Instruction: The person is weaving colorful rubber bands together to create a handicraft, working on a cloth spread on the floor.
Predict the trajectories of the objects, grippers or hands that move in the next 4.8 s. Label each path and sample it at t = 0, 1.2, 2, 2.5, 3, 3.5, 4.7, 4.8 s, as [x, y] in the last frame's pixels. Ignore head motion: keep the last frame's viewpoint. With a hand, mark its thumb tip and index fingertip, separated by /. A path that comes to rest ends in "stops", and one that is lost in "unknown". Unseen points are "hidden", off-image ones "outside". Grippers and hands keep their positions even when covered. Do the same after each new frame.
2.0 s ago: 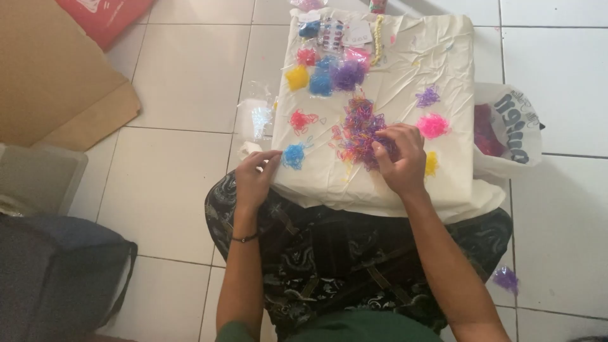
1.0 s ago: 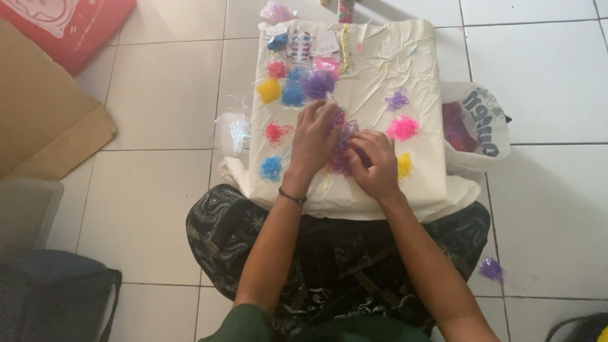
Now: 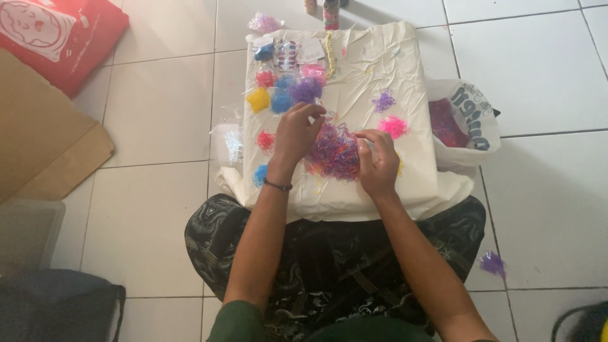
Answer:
left hand: [324, 120]/[326, 113] [357, 120]/[356, 120] [363, 126]/[360, 125] [325, 116]/[323, 114] [236, 162]/[226, 159] [259, 178]/[252, 175] [274, 173]/[271, 158] [271, 173]/[272, 158]
right hand: [362, 140]/[355, 135] [326, 177]/[331, 172] [328, 173]/[332, 170] [328, 174]/[330, 172] [320, 170]/[323, 173] [322, 170]/[324, 173] stops

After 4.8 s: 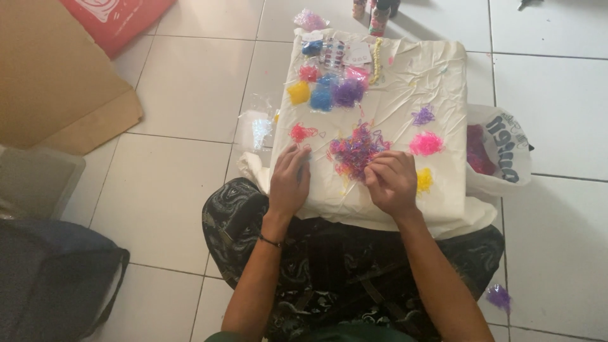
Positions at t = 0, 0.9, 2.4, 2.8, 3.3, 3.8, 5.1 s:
pile of multicolored rubber bands: [356, 152] [354, 153] [361, 148] [362, 152] [365, 152] [367, 152] [374, 156]
left hand: [308, 163]/[311, 148] [323, 161]/[323, 144] [350, 148]/[351, 140] [349, 149]/[349, 142] [360, 157]/[358, 147] [365, 150]/[364, 149] [374, 152]/[376, 150]
right hand: [365, 165]/[364, 167] [353, 168]/[360, 141] [356, 165]/[358, 166] [354, 170]/[363, 149] [358, 168]/[369, 152] [362, 166]/[375, 156] [373, 156]/[375, 155]

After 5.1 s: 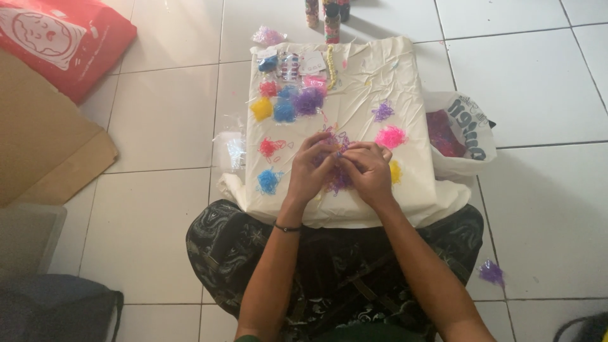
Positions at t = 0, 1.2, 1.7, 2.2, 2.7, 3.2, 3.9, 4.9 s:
pile of multicolored rubber bands: [339, 160] [322, 159] stops
left hand: [337, 156]/[339, 154] [262, 178]/[263, 176] [261, 176]/[260, 172] [261, 175]/[260, 173] [271, 183]/[269, 182] [273, 180]/[271, 179] [273, 188]/[270, 184] [270, 182]/[266, 178]

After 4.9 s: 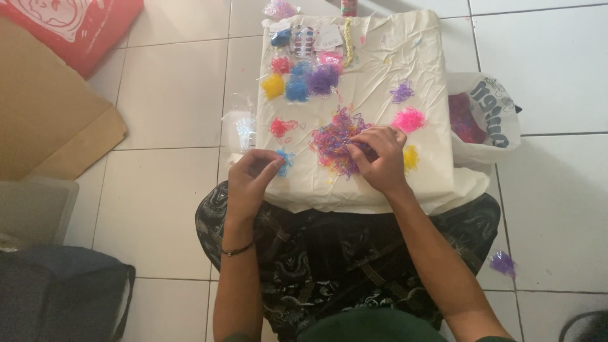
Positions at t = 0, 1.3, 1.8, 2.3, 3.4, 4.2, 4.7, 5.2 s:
left hand: [281, 164]/[278, 160] [398, 108]/[399, 100] [400, 108]/[415, 102] [407, 111]/[414, 109] [345, 77]/[346, 70] [310, 139]/[313, 132] stops
right hand: [347, 146]/[350, 141] [343, 159]/[344, 152] [348, 159]/[346, 146] [349, 160]/[347, 147] [349, 153]/[353, 148] [406, 108]/[391, 93] [366, 117]/[353, 106] [360, 119]/[353, 104]

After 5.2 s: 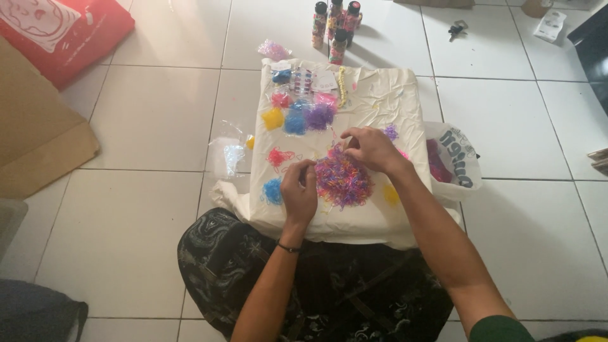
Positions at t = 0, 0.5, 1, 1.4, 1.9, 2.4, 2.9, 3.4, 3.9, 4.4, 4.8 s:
left hand: [311, 169]/[315, 163] [310, 169]/[315, 163] [342, 177]/[325, 162] [333, 170]/[328, 165] [332, 170]/[326, 161] [327, 168]/[324, 162] [321, 169]/[321, 162] stops
right hand: [349, 154]/[343, 140] [351, 154]/[345, 138] [336, 163]/[337, 145] [331, 169]/[336, 152] [354, 150]/[363, 134] [397, 128]/[398, 121] [338, 144]/[336, 135] [333, 139]/[331, 138] [344, 142]/[340, 131] [335, 152]/[334, 141] [328, 142]/[336, 130]

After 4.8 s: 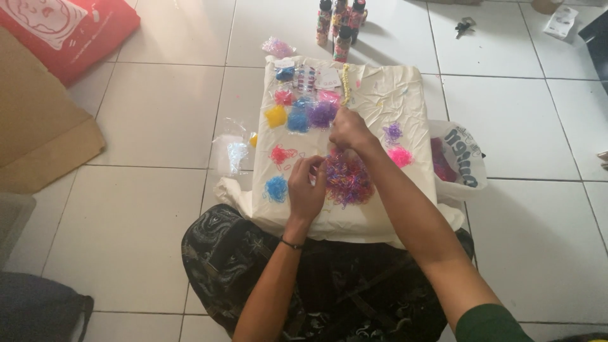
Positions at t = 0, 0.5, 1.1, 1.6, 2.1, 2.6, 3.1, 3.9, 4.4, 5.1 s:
right hand: [332, 141]/[340, 129] [344, 140]/[341, 127] [339, 141]/[336, 128] [339, 143]/[339, 125] [354, 136]/[355, 119] [355, 141]/[353, 126] [346, 139]/[345, 125] [340, 141]/[335, 126] [339, 144]/[336, 130] [338, 142]/[337, 124]

